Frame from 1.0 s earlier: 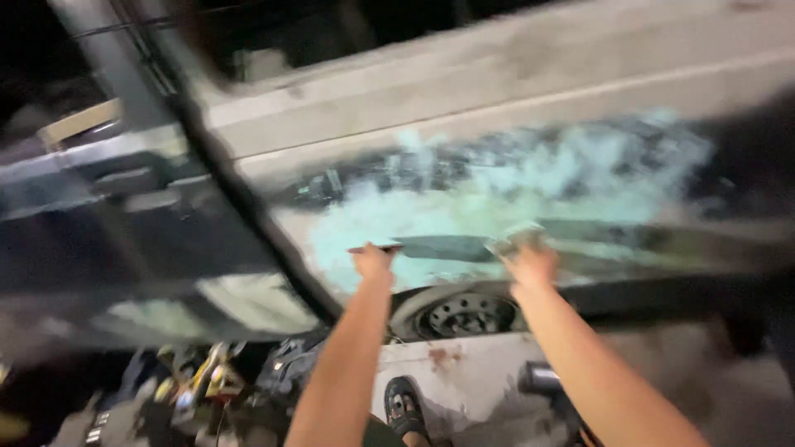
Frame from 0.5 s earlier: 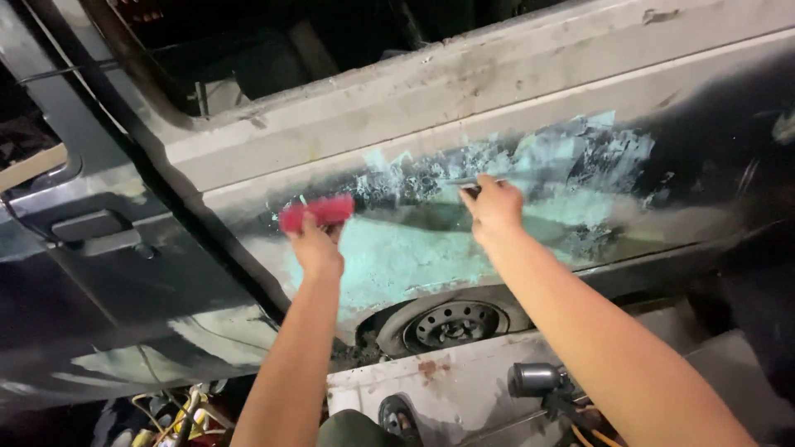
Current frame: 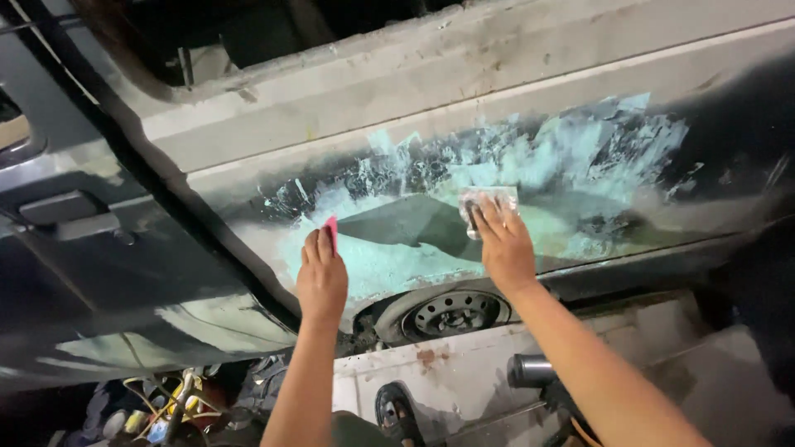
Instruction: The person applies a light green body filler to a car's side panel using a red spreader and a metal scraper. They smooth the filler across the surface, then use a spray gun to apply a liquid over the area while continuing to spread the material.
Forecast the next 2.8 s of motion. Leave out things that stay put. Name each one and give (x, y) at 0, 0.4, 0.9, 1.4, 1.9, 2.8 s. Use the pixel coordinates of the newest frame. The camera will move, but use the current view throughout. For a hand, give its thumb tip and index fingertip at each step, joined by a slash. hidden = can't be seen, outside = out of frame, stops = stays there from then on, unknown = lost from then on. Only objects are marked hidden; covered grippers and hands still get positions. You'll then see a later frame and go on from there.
red plastic spreader: (330, 232) (355, 240) (374, 310) (366, 261) (330, 217) (380, 305)
metal scraper: (488, 209) (485, 224) (487, 272) (475, 222) (486, 181) (489, 282)
left hand: (328, 250)/(324, 232) (357, 251)/(357, 231) (365, 309)/(379, 318) (360, 254)/(366, 253) (313, 229)/(324, 196) (383, 303)/(379, 300)
right hand: (485, 225)/(475, 203) (481, 244)/(473, 221) (495, 280)/(496, 275) (474, 223)/(476, 218) (490, 205)/(486, 180) (487, 288)/(491, 288)

